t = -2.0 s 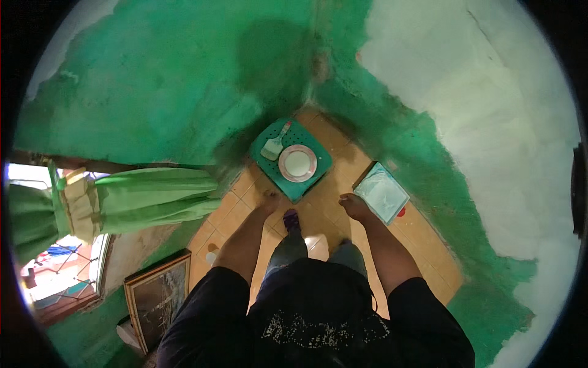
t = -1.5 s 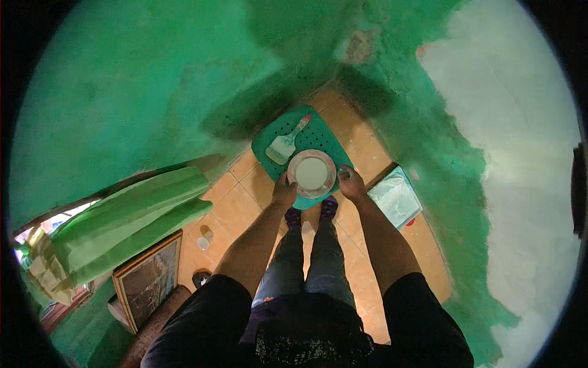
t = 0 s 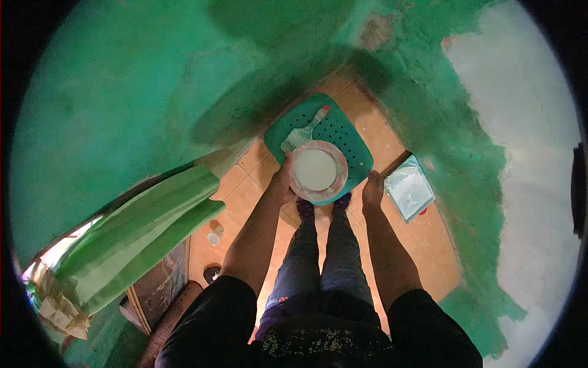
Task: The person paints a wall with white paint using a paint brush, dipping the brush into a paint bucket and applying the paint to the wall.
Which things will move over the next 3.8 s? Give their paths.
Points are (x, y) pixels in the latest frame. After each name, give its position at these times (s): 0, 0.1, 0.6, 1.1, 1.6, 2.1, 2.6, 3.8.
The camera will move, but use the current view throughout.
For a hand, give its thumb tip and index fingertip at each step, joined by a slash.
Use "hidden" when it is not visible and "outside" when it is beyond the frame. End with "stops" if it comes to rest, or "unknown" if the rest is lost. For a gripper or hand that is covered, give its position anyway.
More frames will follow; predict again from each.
small pink paint bucket: (317, 170) (329, 170) (319, 167) (324, 171) (348, 192) (378, 212) (394, 204) (398, 184)
paint brush with red-tipped handle: (306, 131) (306, 131) (302, 133) (302, 135) (345, 149) (351, 166) (349, 158) (344, 190)
teal plastic stool: (318, 145) (318, 145) (315, 147) (316, 149) (340, 176) (342, 192) (342, 183) (367, 184)
left hand: (290, 150)/(312, 152) (291, 153)/(309, 156) (294, 153)/(305, 156) (293, 152)/(307, 154) (317, 164)/(326, 168) (352, 181)/(356, 185) (369, 171)/(368, 173) (378, 148)/(378, 157)
right hand: (372, 172)/(371, 171) (368, 175)/(367, 174) (363, 171)/(360, 173) (354, 175)/(356, 177) (375, 202)/(373, 196) (378, 219)/(378, 214) (378, 209)/(381, 203) (396, 201)/(394, 196)

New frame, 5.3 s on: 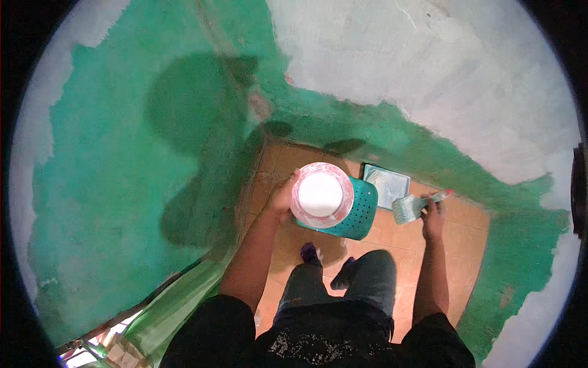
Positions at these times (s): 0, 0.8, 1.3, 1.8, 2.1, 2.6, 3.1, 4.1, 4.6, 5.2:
small pink paint bucket: (322, 195) (336, 198) (325, 212) (241, 325) (307, 320) (331, 356) (357, 359) (399, 344) (407, 346) (398, 337)
paint brush with red-tipped handle: (420, 204) (451, 189) (453, 225) hidden hidden hidden hidden hidden hidden hidden
left hand: (299, 170)/(313, 178) (308, 172)/(326, 173) (300, 189)/(310, 187) (206, 314)/(210, 295) (262, 310)/(265, 283) (239, 314)/(305, 296) (265, 319)/(337, 291) (353, 306)/(397, 274) (334, 324)/(397, 287) (312, 312)/(380, 272)
right hand: (430, 196)/(428, 192) (473, 181)/(469, 165) (480, 239)/(492, 205) unknown

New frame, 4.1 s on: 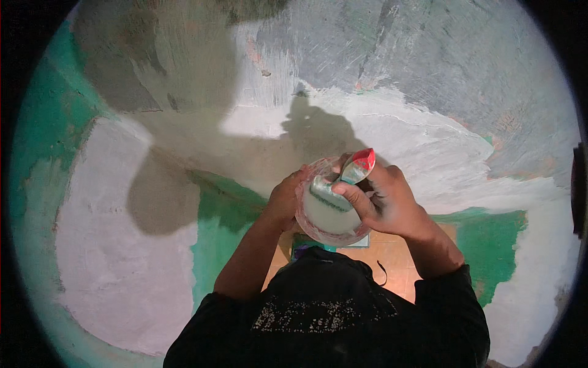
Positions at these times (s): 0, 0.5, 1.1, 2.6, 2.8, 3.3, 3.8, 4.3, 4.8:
small pink paint bucket: (333, 202) (336, 202) (330, 198) (319, 193) (316, 193) (307, 196) (306, 195) (300, 194) (307, 202)
paint brush with red-tipped handle: (343, 181) (389, 169) (370, 176) (372, 161) (375, 173) (357, 174) (356, 164) (356, 210) (360, 237)
left hand: (302, 165)/(321, 169) (298, 172)/(321, 171) (292, 170)/(315, 168) (280, 165)/(308, 163) (277, 166)/(302, 165) (269, 165)/(295, 165) (263, 166)/(288, 165) (256, 166)/(284, 164) (263, 168)/(285, 168)
right hand: (340, 190)/(339, 167) (385, 169)/(390, 147) (368, 174)/(377, 157) (379, 163)/(388, 144) (379, 172)/(389, 157) (368, 177)/(380, 159) (362, 164)/(369, 149) (361, 244)/(368, 241) (372, 266)/(365, 261)

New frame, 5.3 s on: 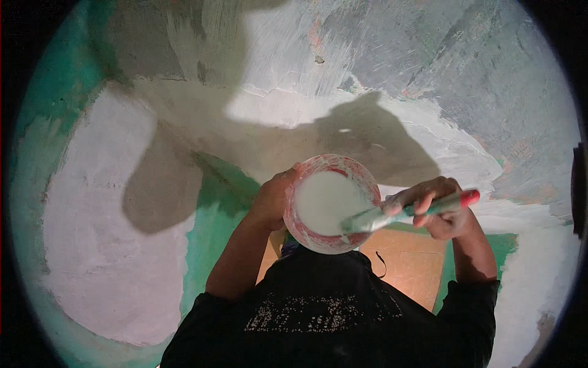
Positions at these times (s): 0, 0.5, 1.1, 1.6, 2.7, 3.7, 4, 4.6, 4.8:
small pink paint bucket: (332, 203) (339, 209) (348, 220) (345, 210) (339, 204) (349, 209) (346, 208) (367, 209) (374, 209)
paint brush with red-tipped handle: (406, 212) (405, 168) (414, 166) (446, 192) (404, 257) (415, 175) (423, 173) (421, 174) (421, 168)
left hand: (294, 164)/(313, 170) (313, 176)/(325, 178) (317, 180)/(335, 191) (314, 175)/(330, 176) (306, 170)/(324, 172) (317, 177)/(336, 177) (314, 175)/(331, 176) (330, 181)/(356, 183) (335, 176)/(362, 177)
right hand: (408, 228)/(415, 217) (415, 162)/(416, 145) (408, 162)/(414, 143) (451, 195)/(462, 177) (412, 278)/(406, 271) (422, 162)/(425, 149) (431, 165)/(434, 153) (452, 173)/(446, 164) (454, 170)/(448, 160)

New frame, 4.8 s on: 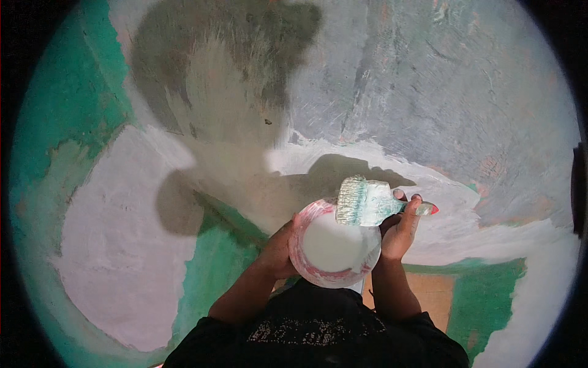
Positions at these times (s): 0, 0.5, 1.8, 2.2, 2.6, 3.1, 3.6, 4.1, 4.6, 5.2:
small pink paint bucket: (334, 244) (327, 240) (237, 219) (233, 219) (224, 224) (222, 226) (225, 225) (229, 225) stops
paint brush with red-tipped handle: (381, 204) (370, 198) (193, 79) (195, 60) (175, 71) (200, 138) (194, 17) (211, 134) outside (185, 65)
left hand: (296, 215)/(326, 216) (281, 222)/(314, 210) (193, 216)/(224, 193) (188, 213)/(221, 190) (182, 218)/(214, 196) (182, 221)/(213, 201) (187, 215)/(221, 198) (192, 217)/(225, 200) (189, 213)/(222, 197) (192, 217)/(223, 198)
right hand: (415, 202)/(410, 194) (402, 193)/(396, 186) (186, 88)/(192, 61) (194, 77)/(189, 42) (190, 74)/(164, 72) (211, 147)/(190, 136) (211, 27)/(173, 23) (225, 143)/(205, 134) outside (187, 76)/(180, 69)

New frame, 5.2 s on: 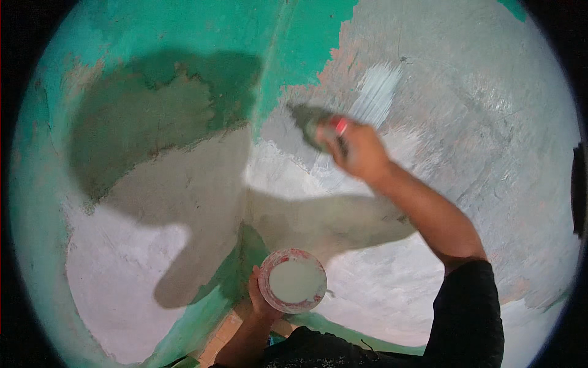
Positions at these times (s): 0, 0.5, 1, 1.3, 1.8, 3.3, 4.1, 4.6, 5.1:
paint brush with red-tipped handle: (327, 130) (342, 111) (319, 110) (363, 56) (311, 163) (318, 138) (329, 151) (335, 139) (290, 197)
right hand: (325, 141)/(320, 130) (348, 126)/(335, 116) (319, 121)/(317, 107) (365, 68)/(355, 49) (317, 171)/(307, 160) (316, 158)/(308, 148) (332, 171)/(324, 163) (335, 156)/(322, 138) (296, 210)/(282, 200)

